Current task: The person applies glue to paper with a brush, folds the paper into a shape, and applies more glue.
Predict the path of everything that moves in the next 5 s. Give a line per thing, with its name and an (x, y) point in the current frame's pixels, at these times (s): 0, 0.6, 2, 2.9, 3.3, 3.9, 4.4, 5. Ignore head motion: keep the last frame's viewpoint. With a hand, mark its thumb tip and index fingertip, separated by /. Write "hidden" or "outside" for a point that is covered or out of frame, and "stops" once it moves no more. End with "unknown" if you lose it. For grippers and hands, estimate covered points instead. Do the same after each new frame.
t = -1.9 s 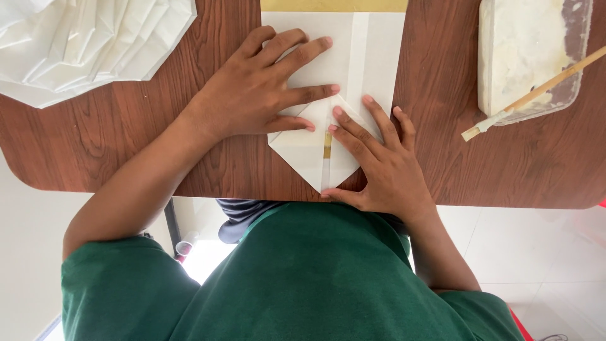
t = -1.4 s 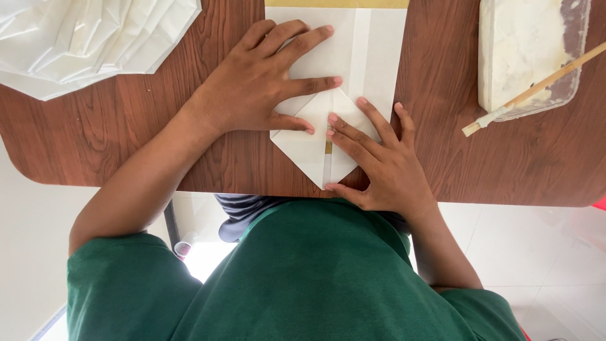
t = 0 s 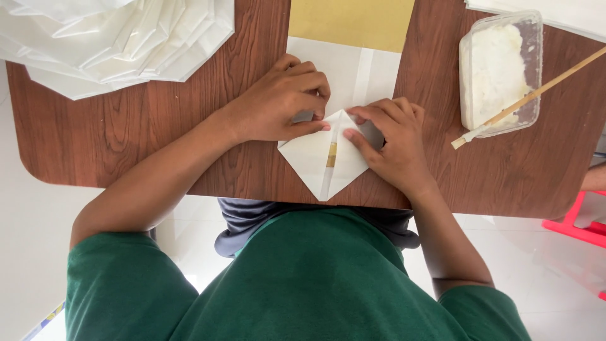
left hand: (327, 127)/(312, 121) (301, 130)/(295, 133) (308, 136)/(308, 115) (321, 123)/(312, 118) (322, 118)/(336, 103) (323, 120)/(336, 109) (322, 128)/(336, 107) (329, 132)/(335, 99)
right hand: (347, 131)/(350, 118) (343, 139)/(352, 138) (342, 132)/(348, 128) (348, 125)/(350, 124) (349, 120)/(346, 118) (347, 124)/(341, 119) (342, 142)/(338, 144) (348, 157)/(359, 164)

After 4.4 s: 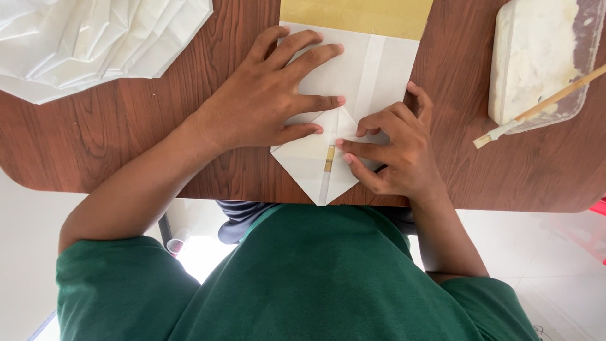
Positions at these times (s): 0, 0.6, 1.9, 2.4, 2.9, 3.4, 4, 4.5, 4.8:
white folded paper bag: (339, 112) (340, 114) (293, 105) stops
long wooden glue brush: (550, 100) (550, 100) (574, 60) outside outside outside outside outside outside
clear plastic tub of white glue: (543, 62) (543, 62) (543, 62) (543, 62) (543, 62) (543, 62) (533, 48) (522, 55) (520, 52)
left hand: (323, 128)/(339, 104) (329, 137)/(338, 96) (411, 138)/(466, 79) (419, 113)/(471, 16) (416, 105)/(467, 17) (417, 103)/(469, 18) (406, 117)/(463, 41) (399, 125)/(459, 58) (398, 124)/(459, 58)
right hand: (345, 148)/(341, 149) (352, 168)/(365, 173) outside/(604, 36) outside outside outside outside outside outside

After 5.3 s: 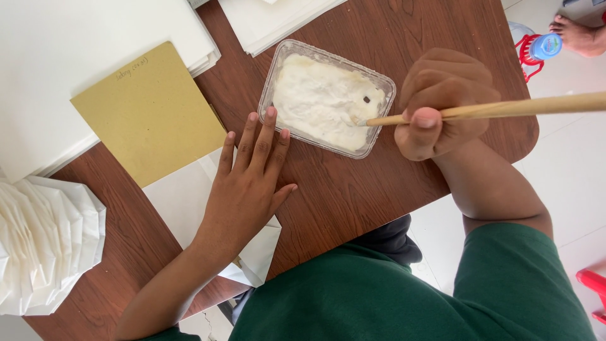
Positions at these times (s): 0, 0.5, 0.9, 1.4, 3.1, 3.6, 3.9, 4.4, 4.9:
white folded paper bag: (213, 216) (213, 216) (213, 216) (213, 216) (230, 207) (239, 196) (236, 193) stops
long wooden glue brush: (469, 113) (455, 101) (476, 111) (470, 93) (409, 53) (274, 173) (286, 199) (278, 203) (286, 169)
left hand: (294, 184)/(288, 128) (295, 183)/(289, 128) (295, 181)/(289, 126) (295, 180)/(290, 126) (230, 208)/(225, 205) (237, 186)/(226, 195) (236, 183)/(226, 190) stops
right hand: (427, 108)/(418, 110) (400, 98)/(395, 95) (464, 102)/(448, 102) (476, 90)/(450, 85) (461, 43)/(461, 66) (276, 166)/(282, 163) (286, 210)/(293, 189) (280, 215)/(278, 187) (306, 148)/(292, 164)

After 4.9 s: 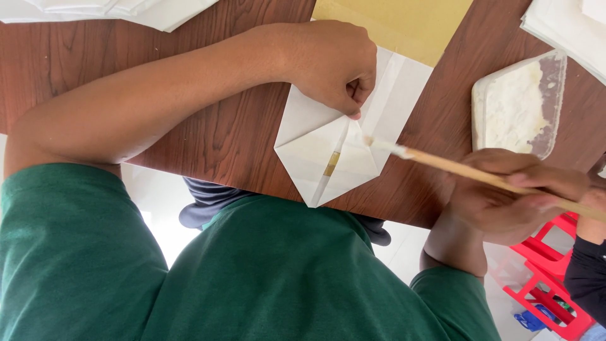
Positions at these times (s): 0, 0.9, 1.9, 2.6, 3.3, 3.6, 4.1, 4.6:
long wooden glue brush: (488, 178) (494, 132) (505, 151) (441, 223) (458, 208) (463, 211) (469, 206) (470, 206)
right hand: (547, 188)/(538, 194) (501, 146)/(501, 134) (516, 157)/(494, 144) (411, 210)/(401, 187) (417, 196)/(396, 181) (415, 182)/(403, 167) (420, 176)/(407, 162) (423, 176)/(408, 162)

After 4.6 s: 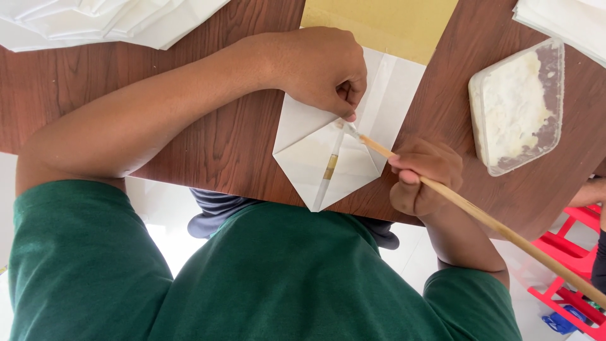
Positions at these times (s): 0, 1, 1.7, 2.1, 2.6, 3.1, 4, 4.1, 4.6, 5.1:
long wooden glue brush: (456, 200) (455, 190) (462, 214) (477, 186) (475, 180) (476, 177) (487, 162) (489, 153) (485, 142) (473, 173)
left hand: (351, 114)/(333, 112) (350, 113)/(332, 111) (351, 111)/(336, 111) (352, 113)/(335, 111) (352, 112)/(339, 111) (354, 112)/(340, 110) (354, 113)/(339, 110) (354, 113)/(339, 111) (355, 111)/(343, 111) (355, 113)/(348, 110)
right hand: (408, 173)/(394, 160) (407, 174)/(393, 162) (427, 192)/(421, 183) (455, 179)/(435, 173) (450, 172)/(435, 158) (443, 172)/(430, 155) (465, 153)/(450, 153) (458, 143)/(445, 144) (454, 135)/(437, 133) (415, 157)/(402, 148)

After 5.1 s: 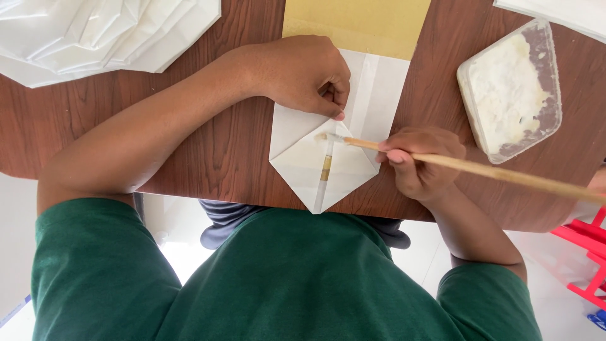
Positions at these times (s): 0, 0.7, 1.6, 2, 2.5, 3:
long wooden glue brush: (454, 163) (446, 199) (459, 186) (451, 214) (414, 232) (429, 232)
right hand: (396, 152)/(385, 145) (378, 180)/(377, 168) (408, 166)/(404, 157) (423, 207)/(410, 189) (387, 229)/(392, 202) (385, 221)/(380, 193)

